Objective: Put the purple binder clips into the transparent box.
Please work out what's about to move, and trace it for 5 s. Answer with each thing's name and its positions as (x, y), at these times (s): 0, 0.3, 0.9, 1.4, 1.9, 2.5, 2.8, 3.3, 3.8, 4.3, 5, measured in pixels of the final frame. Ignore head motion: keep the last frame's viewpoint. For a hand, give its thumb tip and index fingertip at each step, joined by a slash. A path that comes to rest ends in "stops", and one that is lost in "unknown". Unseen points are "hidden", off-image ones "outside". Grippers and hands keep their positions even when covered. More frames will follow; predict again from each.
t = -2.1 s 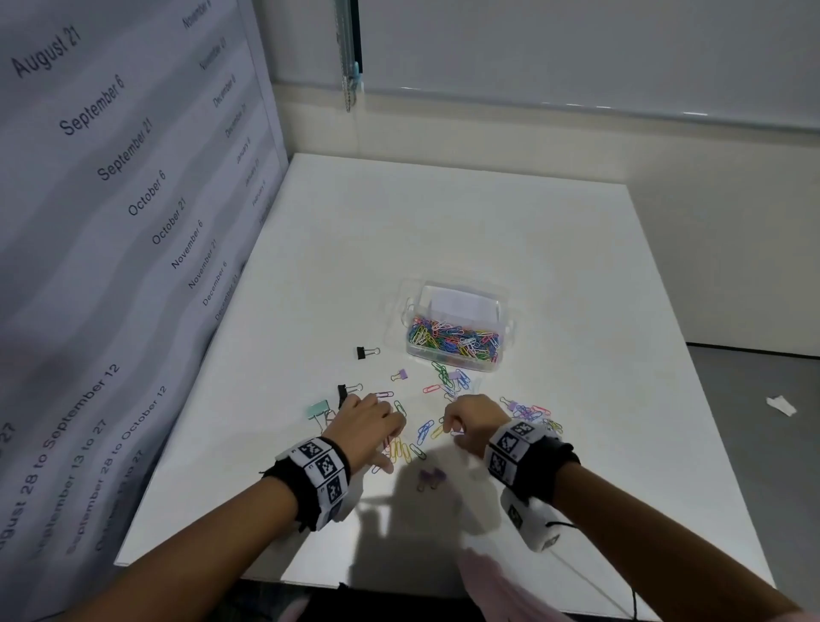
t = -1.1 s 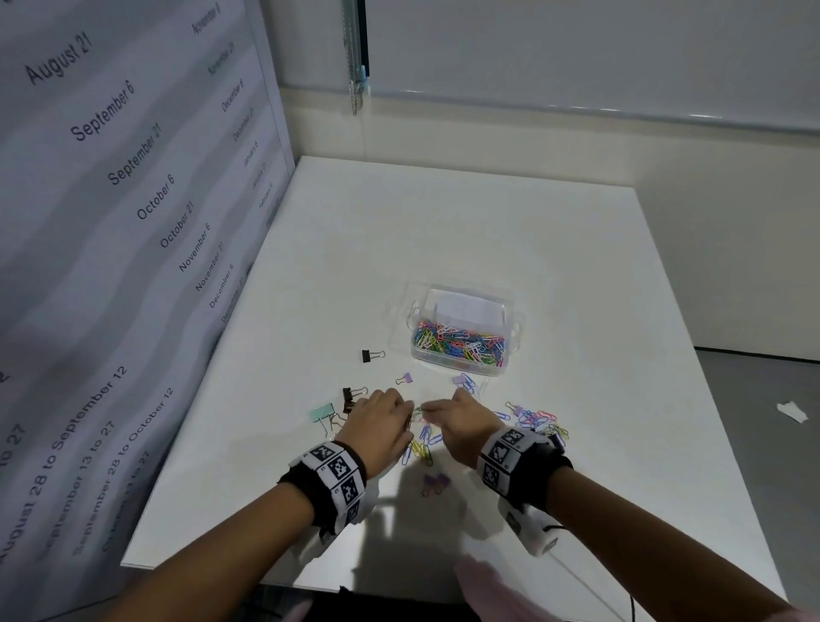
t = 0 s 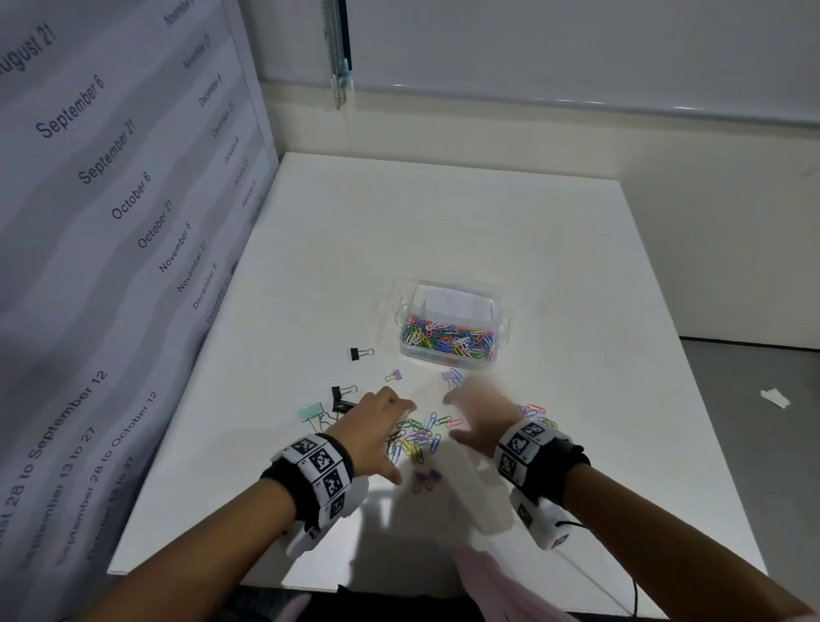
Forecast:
bunch of colored paper clips: (415, 436) (416, 439) (453, 395) (468, 333) hidden hidden hidden hidden hidden hidden hidden
bunch of colored paper clips: hidden hidden (441, 438) (441, 438) (436, 440) (437, 437) (446, 433) (447, 436) (459, 344) hidden hidden
left hand: (406, 476)/(415, 403) (401, 453)/(406, 416) (411, 446)/(418, 433) (407, 436)/(410, 433) (413, 436)/(415, 419) (429, 449)/(433, 427) (416, 427)/(423, 426) (408, 468)/(413, 447) (432, 341)/(440, 339) (443, 355)/(452, 356) (411, 396)/(431, 362)
right hand: (450, 430)/(447, 398) (416, 467)/(419, 414) (452, 400)/(443, 399) (484, 335)/(462, 327) (426, 471)/(430, 407) (445, 439)/(443, 430) (453, 449)/(451, 421) (460, 442)/(452, 443) (481, 364)/(472, 366) (480, 390)/(469, 382) (469, 439)/(453, 428)

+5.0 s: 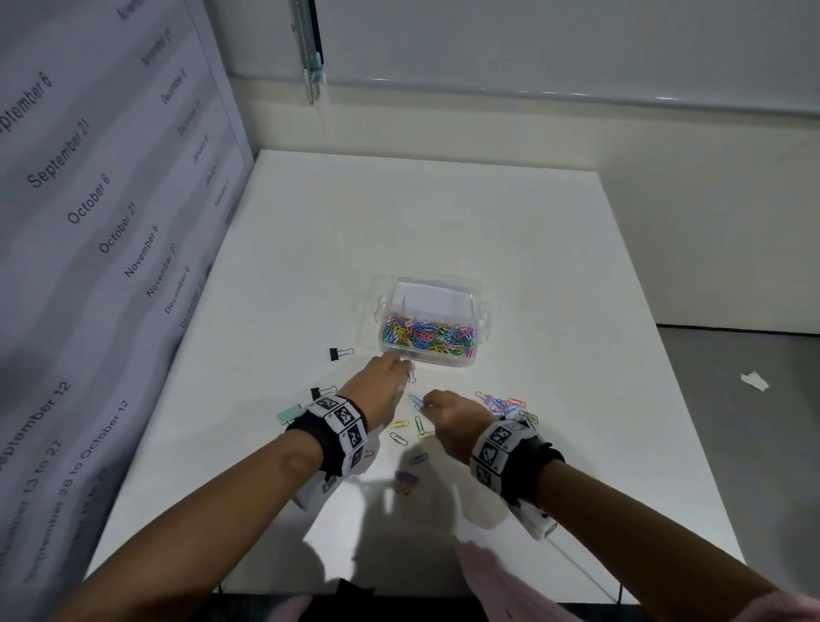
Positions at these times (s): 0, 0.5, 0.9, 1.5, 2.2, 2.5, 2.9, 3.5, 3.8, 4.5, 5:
bunch of colored paper clips: (410, 428) (410, 428) (410, 428) (404, 448) (417, 435) (420, 433) (447, 376) hidden hidden hidden hidden
left hand: (392, 395)/(411, 360) (394, 423)/(404, 405) (386, 411)/(409, 386) (356, 454)/(362, 427) (406, 441)/(414, 414) (404, 460)/(408, 416) (405, 427)/(409, 417) (399, 432)/(398, 430) (400, 425)/(405, 429) (427, 434)/(441, 430) (437, 434)/(440, 432)
right hand: (450, 436)/(435, 425) (448, 416)/(442, 403) (457, 402)/(453, 396) (422, 444)/(407, 436) (412, 463)/(413, 420) (416, 440)/(414, 430) (443, 377)/(441, 375) (428, 429)/(434, 412) (439, 436)/(439, 437) (461, 423)/(455, 428) (507, 413)/(505, 402)

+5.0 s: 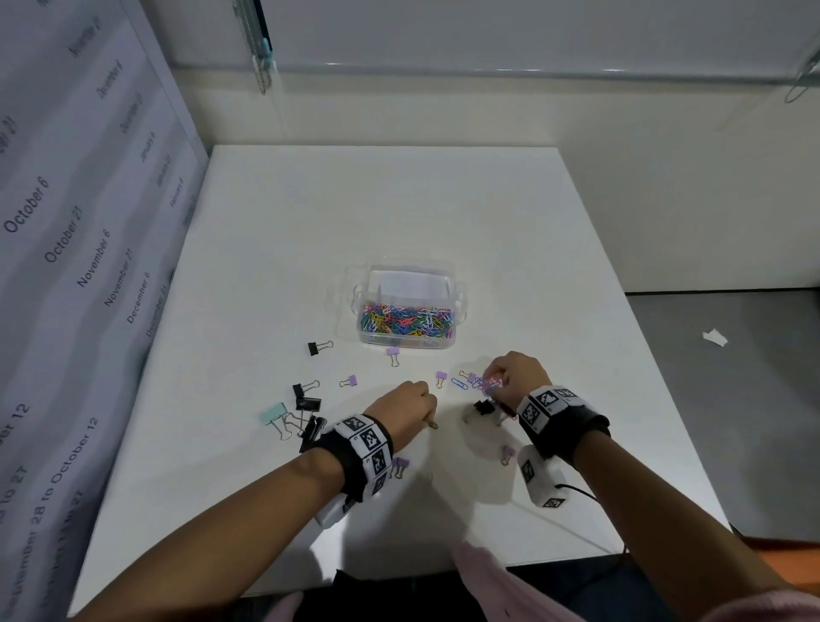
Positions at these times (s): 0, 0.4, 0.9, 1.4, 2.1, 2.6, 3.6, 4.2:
left hand: (424, 416)/(427, 414) (401, 408)/(411, 405) (394, 409)/(399, 403) (390, 418)/(398, 416) (393, 318)/(407, 300) (418, 482)/(434, 469) (425, 408)/(431, 402) (408, 313)/(425, 304)
right hand: (490, 388)/(488, 378) (481, 355)/(478, 358) (475, 320)/(463, 316) (480, 391)/(478, 382) (490, 385)/(473, 386) (468, 402)/(466, 375) (472, 393)/(475, 397) (455, 309)/(458, 317)

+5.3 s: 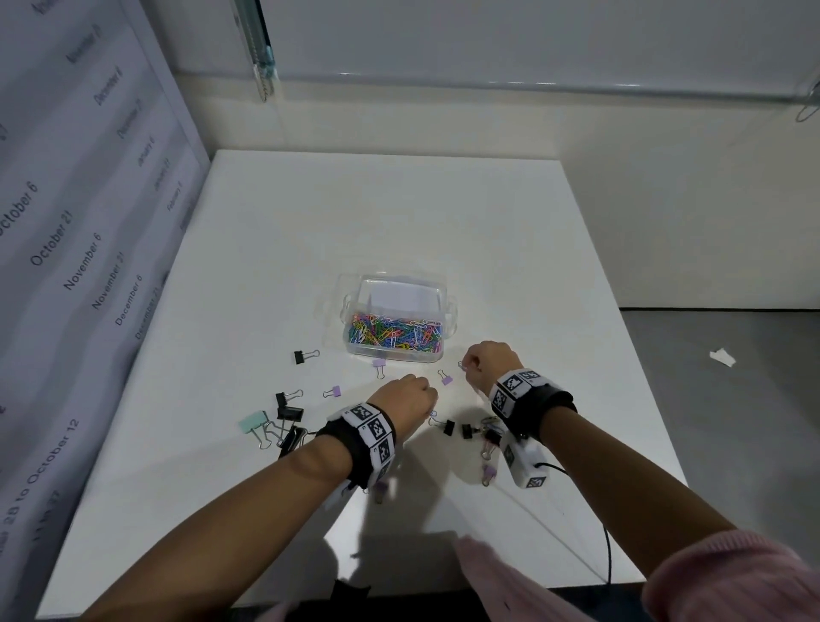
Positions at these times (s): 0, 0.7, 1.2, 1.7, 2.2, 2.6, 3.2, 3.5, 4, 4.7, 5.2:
small black binder clip: (447, 427) (447, 427) (447, 427) (447, 427) (447, 427) (447, 427) (447, 427) (447, 427) (447, 427) (447, 427) (424, 420)
small black binder clip: (492, 436) (492, 436) (492, 436) (492, 436) (492, 436) (492, 436) (529, 430) (546, 430) (535, 435) (443, 431) (438, 428)
small black binder clip: (466, 431) (466, 431) (466, 431) (466, 431) (466, 431) (466, 431) (466, 431) (466, 431) (466, 431) (466, 431) (429, 458)
left hand: (421, 407)/(421, 406) (402, 409)/(412, 408) (409, 410)/(413, 410) (380, 331)/(394, 313) (456, 431)/(465, 428) (488, 425)/(496, 415) (476, 417)/(483, 414) (479, 424)/(486, 425) (480, 446)/(491, 456) (398, 323)/(408, 320) (313, 400)/(298, 370)
right hand: (473, 363)/(466, 363) (494, 408)/(487, 397) (491, 446)/(485, 436) (491, 389)/(481, 396) (468, 340)/(454, 342) (507, 471)/(509, 448) (515, 438)/(515, 428) (539, 425)/(534, 422) (538, 431)/(539, 429) (467, 412)/(453, 416) (457, 487)/(436, 444)

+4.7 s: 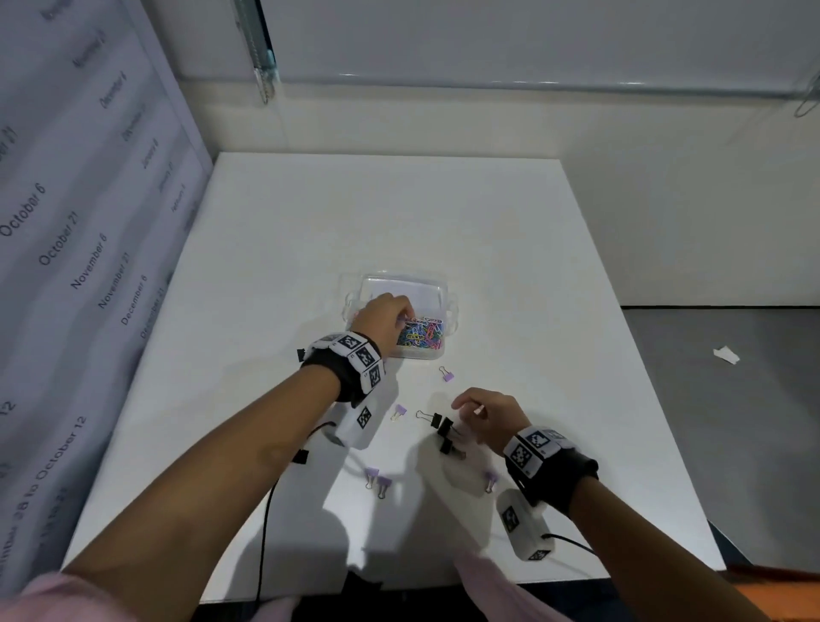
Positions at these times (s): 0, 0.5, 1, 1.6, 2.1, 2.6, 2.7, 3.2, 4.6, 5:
mint green binder clip: hidden hidden (304, 418) (389, 306) stops
medium black binder clip: hidden hidden (321, 405) (340, 399) (345, 406) (349, 437) hidden hidden hidden hidden
large black binder clip: (300, 455) (300, 455) (302, 453) (316, 444) (329, 441) (331, 454) (344, 446) (372, 421) hidden hidden
purple binder clip: (336, 388) (336, 388) (351, 385) (364, 381) (364, 381) hidden hidden hidden hidden hidden
purple binder clip: (398, 412) (398, 412) (384, 406) (367, 424) hidden hidden hidden hidden hidden hidden
small black binder clip: (434, 419) (428, 415) (387, 373) (389, 371) (379, 373) (370, 391) (370, 391) hidden hidden hidden
small black binder clip: (445, 427) (440, 423) (387, 384) (375, 402) (376, 402) (370, 427) hidden hidden hidden hidden
small black binder clip: (447, 448) (430, 449) (383, 417) (396, 421) (398, 427) (401, 433) hidden hidden hidden hidden
left hand: (400, 320)/(409, 317) (316, 397)/(301, 367) (319, 438)/(312, 394) (296, 374)/(288, 336) (350, 458)/(348, 380) (328, 475)/(326, 400) (348, 469)/(345, 399) (351, 436)/(358, 408) (386, 305)/(383, 309) (357, 303)/(367, 278)
right hand: (469, 408)/(455, 412) (459, 482)/(438, 440) (406, 422)/(388, 399) (428, 390)/(422, 374) (363, 422)/(377, 366) (393, 471)/(389, 388) (378, 479)/(374, 392) (378, 445)/(382, 413) (409, 410)/(409, 394) (406, 289)/(403, 284)

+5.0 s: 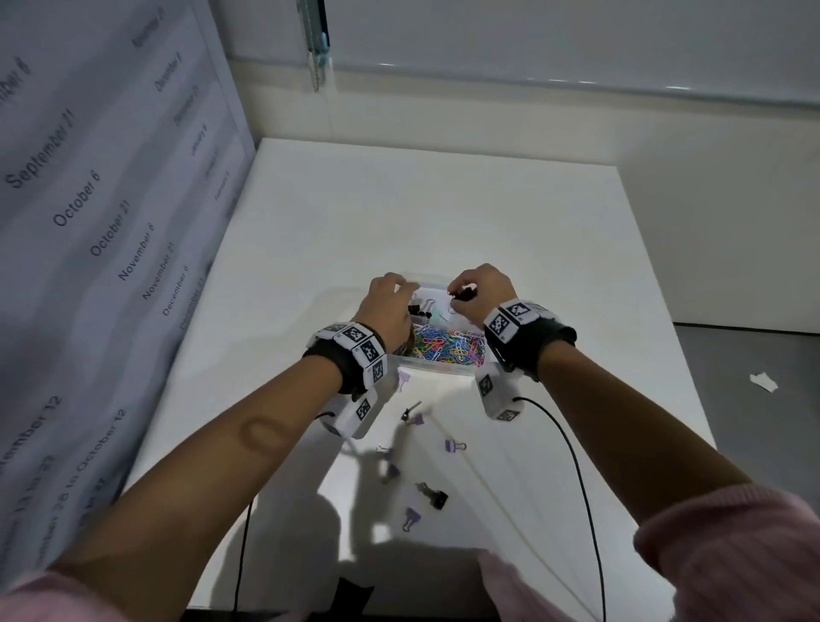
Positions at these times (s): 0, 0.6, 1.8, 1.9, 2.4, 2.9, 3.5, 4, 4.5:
left hand: (402, 312)/(413, 286) (427, 424)/(421, 375) (385, 419)/(397, 415) (394, 395)/(406, 394) (410, 302)/(429, 287) (394, 468)/(396, 440) (327, 423)/(348, 433) (331, 520)/(350, 493) (396, 439)/(392, 430)
right hand: (455, 302)/(451, 295) (448, 473)/(444, 427) (471, 451)/(478, 443) (476, 420)/(482, 410) (467, 301)/(461, 297) (437, 485)/(440, 456) (414, 448)/(405, 459) (388, 492)/(379, 485) (431, 399)/(431, 391)

